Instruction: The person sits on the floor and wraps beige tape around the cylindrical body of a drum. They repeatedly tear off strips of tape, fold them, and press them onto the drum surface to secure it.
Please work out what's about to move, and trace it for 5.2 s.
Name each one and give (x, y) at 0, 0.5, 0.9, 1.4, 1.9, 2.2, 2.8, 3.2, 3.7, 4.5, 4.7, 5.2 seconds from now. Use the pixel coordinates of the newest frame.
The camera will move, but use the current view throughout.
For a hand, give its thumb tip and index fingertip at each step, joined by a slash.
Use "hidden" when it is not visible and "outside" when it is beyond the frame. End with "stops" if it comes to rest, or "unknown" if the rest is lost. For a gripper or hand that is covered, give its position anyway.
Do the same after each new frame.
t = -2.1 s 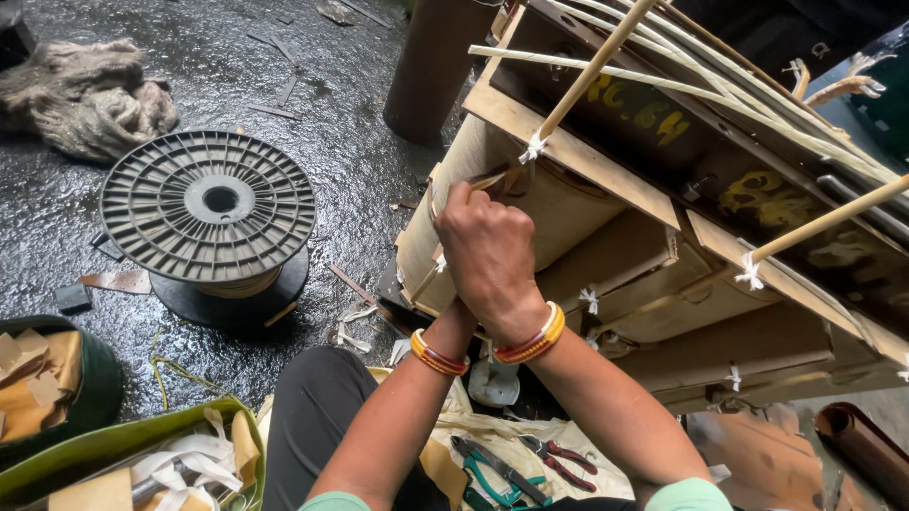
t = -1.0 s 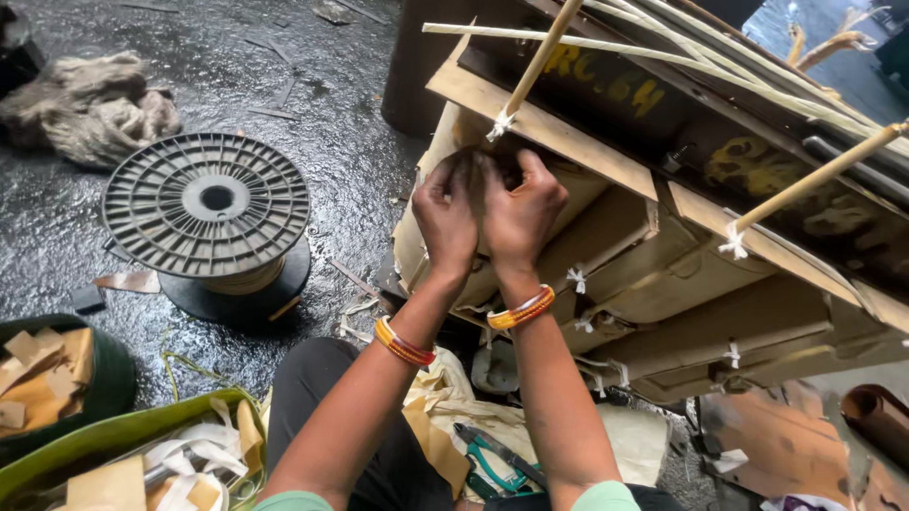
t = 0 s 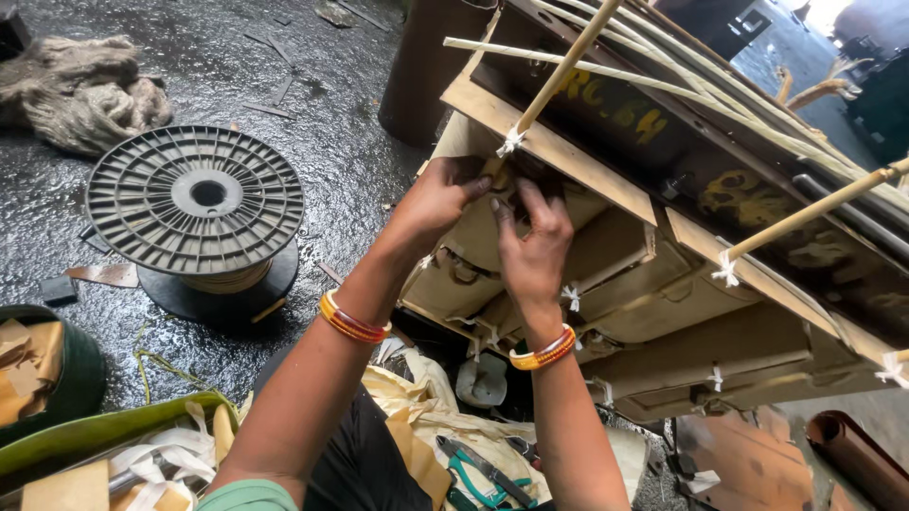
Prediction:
tan paper tape strip: (496, 173) (493, 170) (479, 170) (481, 169) (465, 165) (450, 194) (438, 192) (478, 193) (495, 173) (497, 170) hidden hidden
left hand: (491, 181)/(495, 174) (487, 175)/(490, 160) (477, 179)/(481, 161) (479, 179)/(485, 161) (456, 181)/(465, 163) (449, 178)/(454, 168) (424, 169)/(425, 158) (471, 183)/(483, 169) (488, 183)/(499, 171) (492, 180)/(503, 160) (472, 188)/(484, 171) (446, 182)/(460, 184)
right hand: (501, 209)/(520, 184) (500, 194)/(517, 172) (501, 178)/(501, 177) (487, 205)/(505, 194) (457, 206)/(462, 217) outside (461, 396)/(476, 387) (468, 402)/(473, 389) (501, 248)/(472, 216) (517, 228)/(509, 214) (489, 215)/(495, 204) (437, 172)/(449, 177)

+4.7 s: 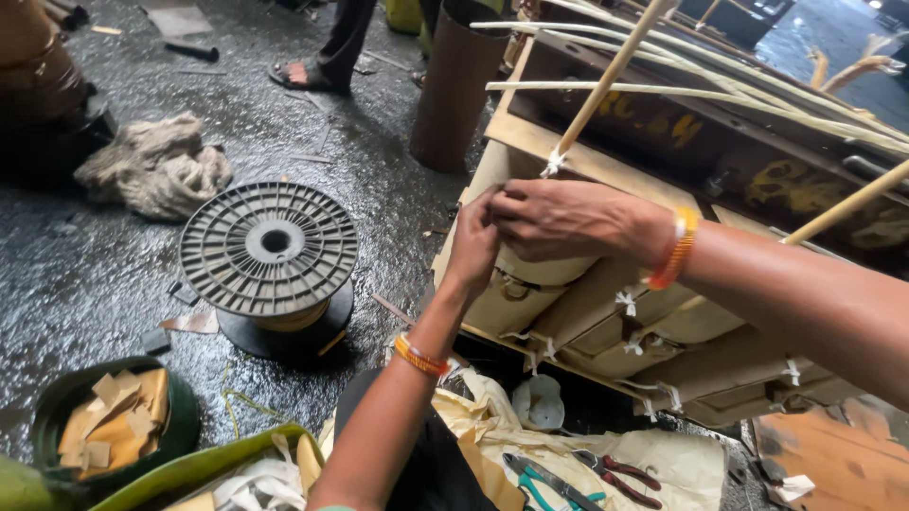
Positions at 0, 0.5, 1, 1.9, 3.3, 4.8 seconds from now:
left hand: (515, 209)/(524, 192) (489, 206)/(502, 206) (485, 196)/(501, 188) (498, 220)/(505, 211) (499, 219)/(508, 204) (434, 263)/(405, 244)
right hand: (535, 232)/(540, 222) (481, 198)/(492, 201) (475, 196)/(478, 191) (501, 209)/(492, 186) (506, 246)/(511, 244) (510, 492)/(514, 466)

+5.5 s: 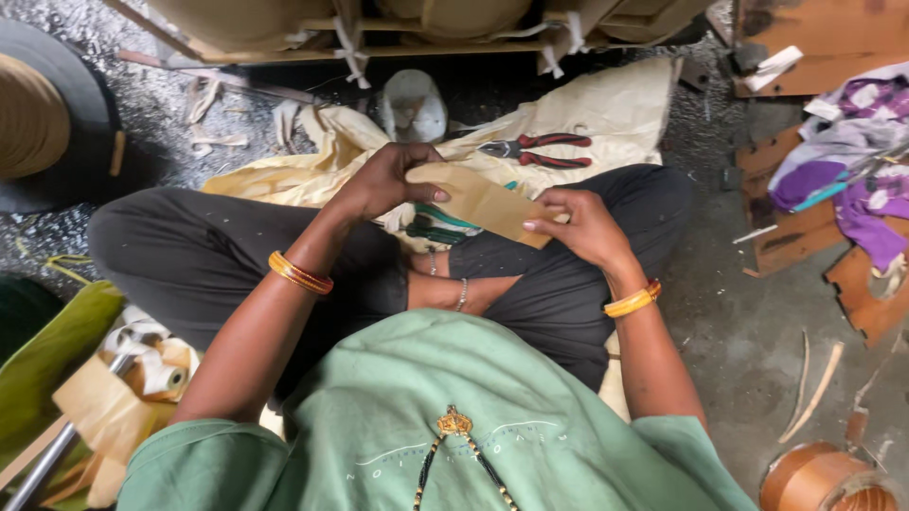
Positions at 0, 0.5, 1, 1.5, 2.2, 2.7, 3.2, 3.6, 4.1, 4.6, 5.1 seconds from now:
tan paper tape strip: (480, 202) (555, 234) (607, 237) (607, 256) (618, 262) (488, 230) (365, 245) (347, 171) (367, 215) (361, 216) (334, 143)
left hand: (444, 200)/(446, 179) (507, 214)/(503, 197) (559, 202)/(566, 193) (555, 222)/(573, 227) (597, 239)/(604, 240) (427, 260)/(436, 218) (302, 272)/(347, 258) (319, 197)/(333, 198) (348, 151)/(349, 128) (331, 150)/(335, 124) (291, 74)/(282, 43)
right hand: (525, 224)/(532, 213) (620, 250)/(627, 250) (663, 265)/(667, 267) (660, 290)/(664, 286) (654, 262)/(658, 252) (642, 157)/(656, 125) (417, 152)/(432, 147) (437, 149)/(430, 140) (430, 164)/(406, 153) (402, 148)/(371, 134) (336, 67)/(325, 60)

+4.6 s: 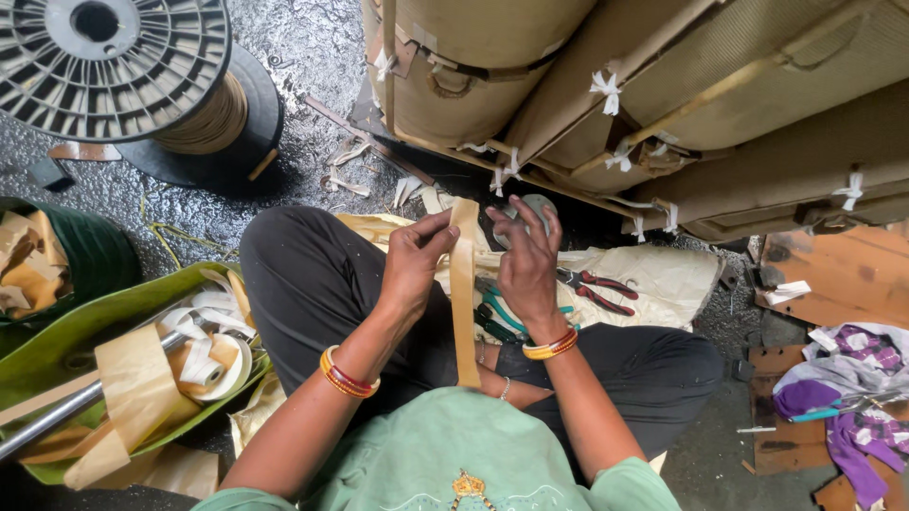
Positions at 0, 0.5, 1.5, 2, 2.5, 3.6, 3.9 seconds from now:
tan paper tape strip: (463, 291) (462, 228) (441, 221) (446, 208) (487, 176) (492, 177) (502, 196)
left hand: (458, 230)/(464, 212) (458, 169)/(464, 147) (474, 146)/(486, 126) (501, 139)/(507, 126) (486, 148)/(504, 128) (476, 165)/(495, 137) (487, 165)/(501, 135)
right hand: (514, 250)/(498, 232) (483, 174)/(477, 166) (488, 163)/(480, 151) (506, 143)/(498, 128) (472, 170)/(460, 162) (482, 187)/(475, 193) (497, 163)/(485, 171)

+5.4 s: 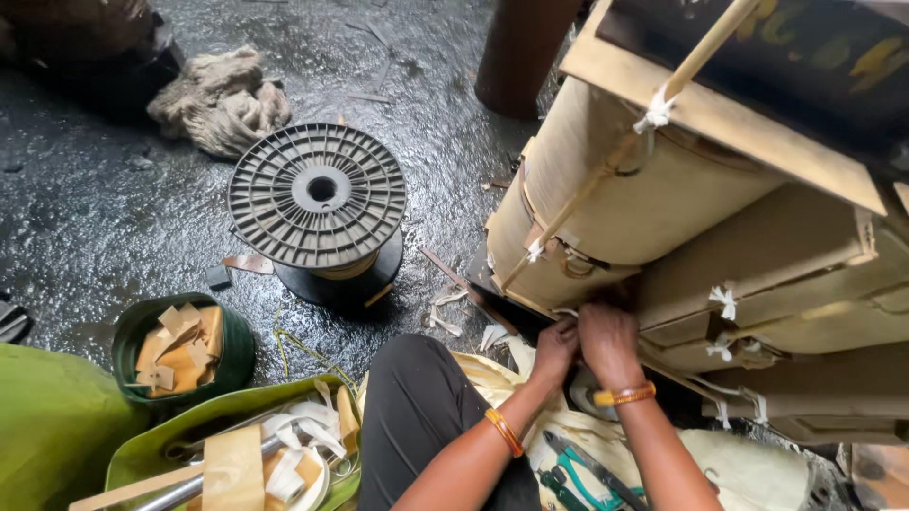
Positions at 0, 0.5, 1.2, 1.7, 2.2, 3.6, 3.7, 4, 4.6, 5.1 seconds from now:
tan paper tape strip: hidden (575, 354) (570, 295) (557, 299) (579, 304) (581, 323) (579, 327) (567, 330) (567, 302) (577, 309)
left hand: (586, 319)/(592, 315) (585, 327)/(582, 342) (588, 307)/(592, 304) (586, 295)/(585, 301) (582, 294)/(586, 299) (590, 326)/(596, 330) (587, 333)/(585, 340) (575, 320)/(579, 332) (572, 313)/(583, 309) (572, 302)/(573, 311)
right hand: (579, 313)/(582, 313) (601, 333)/(592, 309) (596, 305)/(596, 308) (590, 321)/(596, 300) (598, 338)/(588, 309) (581, 309)/(583, 305) (582, 320)/(580, 308) (583, 330)/(580, 315) (580, 308)/(584, 316) (582, 331)/(582, 305)

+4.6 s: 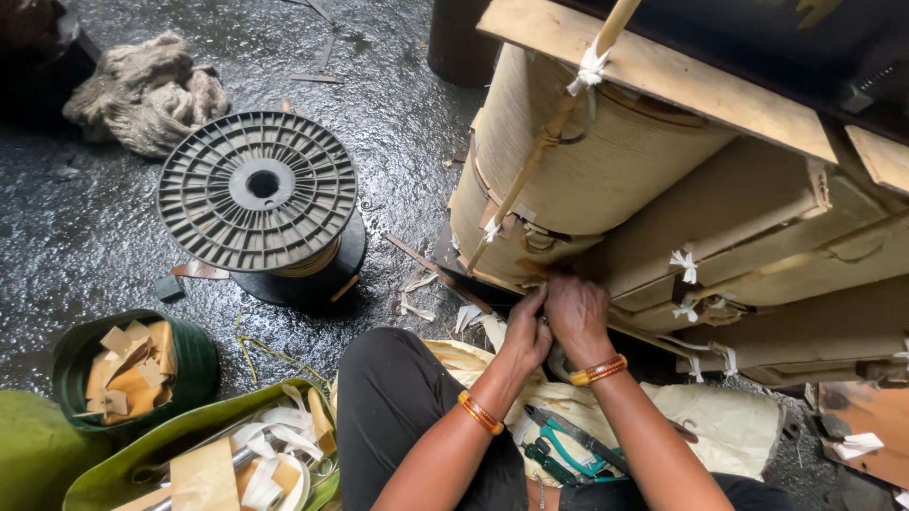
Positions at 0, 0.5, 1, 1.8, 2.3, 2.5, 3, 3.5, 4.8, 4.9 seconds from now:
tan paper tape strip: (537, 275) (547, 282) (545, 286) (539, 296) (538, 295) (537, 286) (544, 286) (547, 287) (546, 280) (550, 277)
right hand: (550, 281)/(554, 288) (553, 305)/(549, 278) (540, 292)/(541, 294) (545, 290)/(536, 284) (539, 289)/(549, 290) (539, 281)/(550, 280) (548, 282)/(553, 272) (545, 361)/(566, 343) (546, 272)/(563, 250) (546, 271)/(561, 253)

